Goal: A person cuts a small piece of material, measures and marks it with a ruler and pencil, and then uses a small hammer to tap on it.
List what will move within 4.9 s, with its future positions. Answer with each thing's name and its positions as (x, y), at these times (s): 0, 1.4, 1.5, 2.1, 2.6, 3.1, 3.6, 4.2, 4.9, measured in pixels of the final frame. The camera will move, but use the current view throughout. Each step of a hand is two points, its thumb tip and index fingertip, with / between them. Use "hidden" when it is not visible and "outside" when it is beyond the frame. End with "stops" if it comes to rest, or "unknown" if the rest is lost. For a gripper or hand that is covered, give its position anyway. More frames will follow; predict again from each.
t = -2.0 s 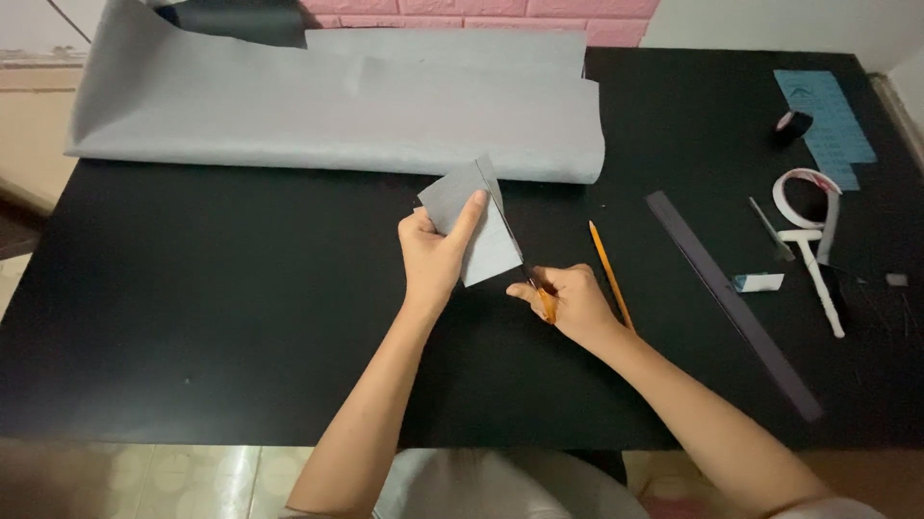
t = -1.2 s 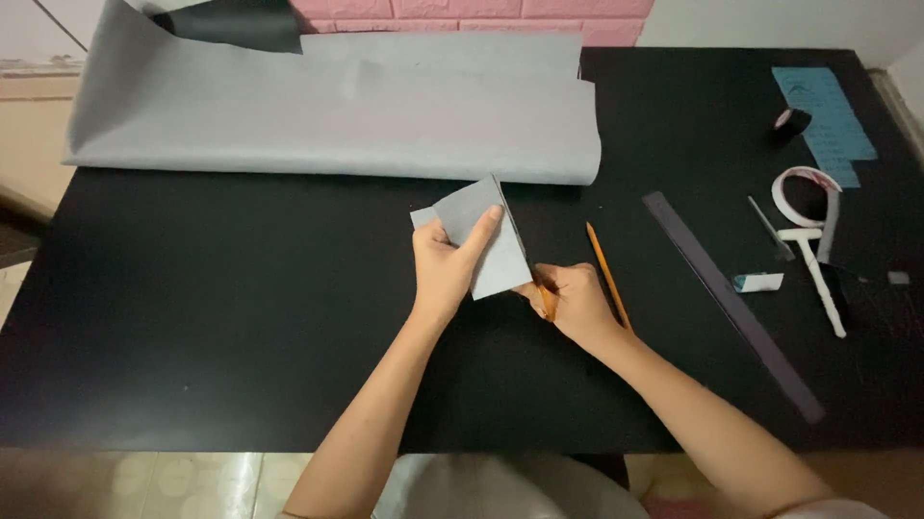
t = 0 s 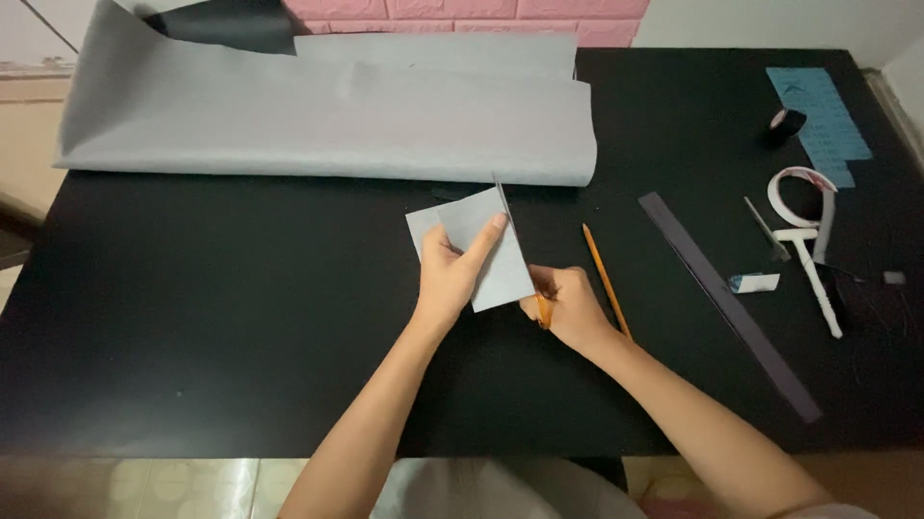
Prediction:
orange-handled scissors: (531, 281) (547, 252) (533, 261) (526, 281) (526, 278) (525, 278) (525, 278) (547, 232) (619, 191)
small gray-and-black leather piece: (472, 247) (460, 232) (452, 230) (432, 218) (430, 218) (429, 217) (427, 217) (417, 209) (397, 197)
left hand: (502, 221)/(492, 243) (460, 203)/(454, 241) (452, 195)/(446, 233) (427, 190)/(431, 216) (424, 192)/(430, 211) (421, 190)/(427, 212) (418, 190)/(424, 214) (404, 171)/(405, 171) (394, 181)/(410, 195)
right hand: (501, 296)/(520, 308) (525, 267)/(532, 293) (515, 283)/(533, 306) (515, 307)/(544, 323) (517, 300)/(547, 313) (516, 303)/(543, 315) (515, 300)/(542, 312) (531, 262)/(549, 267) (621, 215)/(640, 222)

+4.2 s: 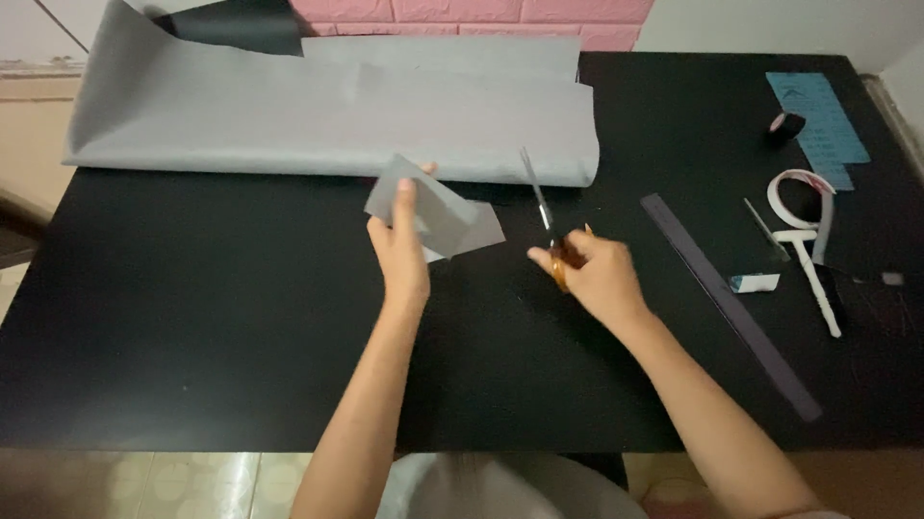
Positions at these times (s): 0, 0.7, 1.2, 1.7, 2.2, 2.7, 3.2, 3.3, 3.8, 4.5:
orange-handled scissors: (550, 231) (625, 197) (637, 209) stops
small gray-and-black leather piece: (423, 208) (403, 197) (466, 286) (454, 260) (540, 206) (508, 222) (503, 223) (503, 223) (502, 227) (503, 232)
small gray-and-black leather piece: (479, 231) (479, 231) (479, 231) (479, 231) (478, 279) (501, 191) (499, 192) (498, 194) (497, 195) (502, 200)
left hand: (411, 170)/(411, 170) (400, 179)/(415, 194) (493, 318)/(484, 286) (457, 305)/(407, 261) (446, 267)/(456, 239) (495, 218)/(482, 195) (485, 221)/(483, 215) stops
right hand: (534, 260)/(552, 266) (623, 216)/(641, 222) (545, 249)/(531, 284) (495, 233)/(483, 226) (572, 182)/(550, 167) (542, 209)/(541, 214) (535, 211)/(536, 215) (533, 211)/(533, 214) (531, 215)/(532, 220) (535, 211)/(536, 214)

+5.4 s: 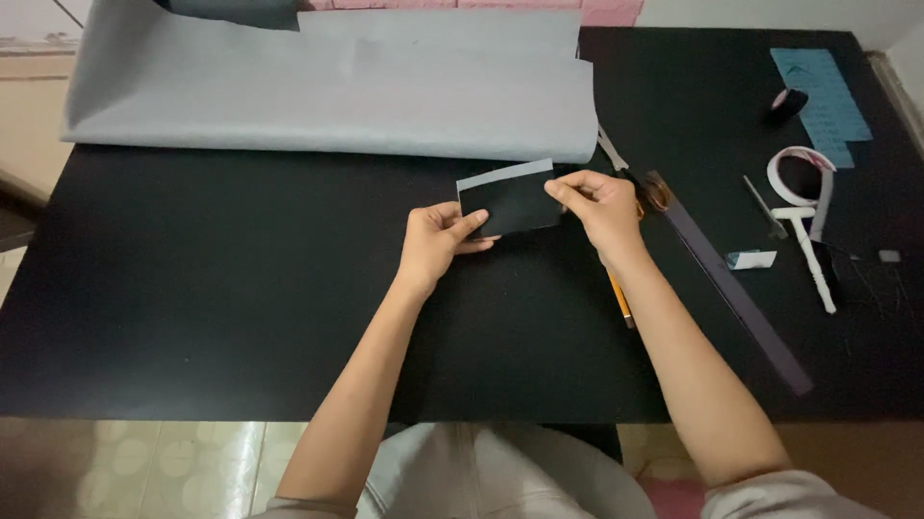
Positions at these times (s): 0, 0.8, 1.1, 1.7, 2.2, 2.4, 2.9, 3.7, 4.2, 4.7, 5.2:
small gray-and-black leather piece: (510, 203) (511, 198) (510, 198) (506, 197) (492, 196) (470, 200) (464, 210) stops
small gray-and-black leather piece: (505, 173) (505, 169) (504, 168) (500, 168) (479, 170) (463, 171) (457, 186) stops
black leather panel with gray edge: hidden hidden hidden hidden (866, 223) (866, 223) (866, 223) (891, 207) outside outside hidden
left hand: (478, 216)/(479, 218) (475, 206)/(481, 209) (476, 205)/(481, 204) (472, 205)/(478, 208) (462, 201)/(463, 207) (445, 192)/(449, 201) (430, 191)/(401, 159) (422, 189)/(410, 159) (416, 188)/(406, 156) (414, 190)/(415, 168) (452, 219)/(416, 177)
right hand: (547, 183)/(549, 184) (538, 195)/(547, 207) (539, 191)/(544, 205) (541, 190)/(543, 195) (583, 175)/(580, 176) (833, 193)/(818, 200) (896, 291)/(874, 231) outside (665, 492)/(659, 507) (574, 496)/(565, 497) (902, 160)/(923, 150)

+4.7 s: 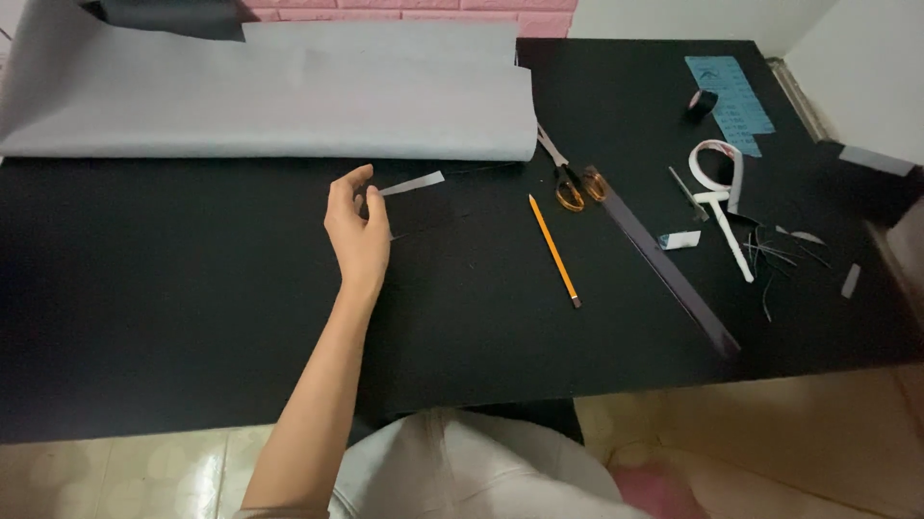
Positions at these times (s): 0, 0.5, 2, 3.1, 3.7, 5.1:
small gray-and-black leather piece: (420, 209) (420, 209) (435, 187) (432, 243) (441, 268) (441, 232)
small gray-and-black leather piece: (411, 185) (411, 185) (387, 174) (388, 190) stops
thin metal punch: (689, 193) (689, 193) (689, 193) hidden (613, 156) (559, 171)
left hand: (369, 190)/(370, 168) (410, 219)/(372, 180) (395, 191)/(402, 204) (424, 219)/(413, 222) (460, 317)/(452, 281) (436, 267)/(449, 233)
right hand: (545, 483)/(536, 486) (796, 149)/(812, 140) (472, 181)/(473, 189) (663, 163)/(673, 143) (624, 131)/(612, 140) (585, 144)/(542, 165)

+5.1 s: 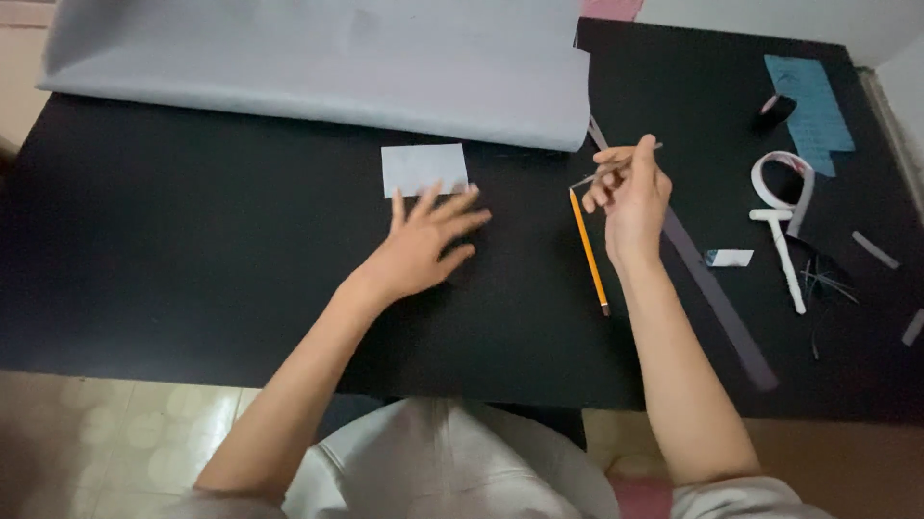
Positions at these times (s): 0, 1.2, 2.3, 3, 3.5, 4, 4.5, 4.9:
small gray-and-black leather piece: (479, 216) (459, 187) stops
thin metal punch: (618, 164) (495, 201) (486, 206) (485, 205) (482, 197) (480, 202) (475, 199) (480, 181)
small white hammer: (784, 255) (784, 255) (784, 255) (784, 255) (784, 255) (799, 229) (816, 198) (601, 117)
left hand: (468, 251)/(485, 218) (479, 236)/(494, 207) (471, 221)/(492, 200) (464, 195)/(480, 177) (491, 206)/(491, 195) (486, 217)/(479, 217) (484, 215)/(476, 216) (491, 192)/(484, 189)
right hand: (649, 137)/(596, 156) (482, 201)/(486, 213) (469, 214)/(482, 224) (464, 219)/(486, 236) (510, 208)/(510, 211) (742, 222)/(748, 211) (821, 215)/(827, 213) (625, 142)/(613, 138)

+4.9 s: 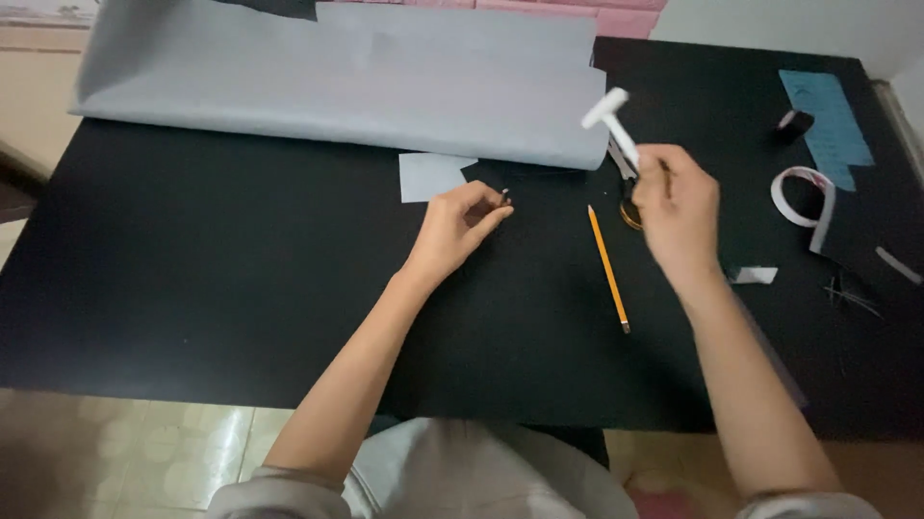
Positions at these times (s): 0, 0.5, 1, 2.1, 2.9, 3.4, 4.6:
small white hammer: (622, 137) (517, 151) (524, 148) (564, 175) (556, 182) (540, 187) (511, 176)
right hand: (647, 161)/(634, 157) (539, 192)/(537, 196) (535, 190)/(534, 193) (579, 212)/(573, 215) (569, 221)/(569, 199) (556, 228)/(551, 203) (504, 197)/(511, 202)

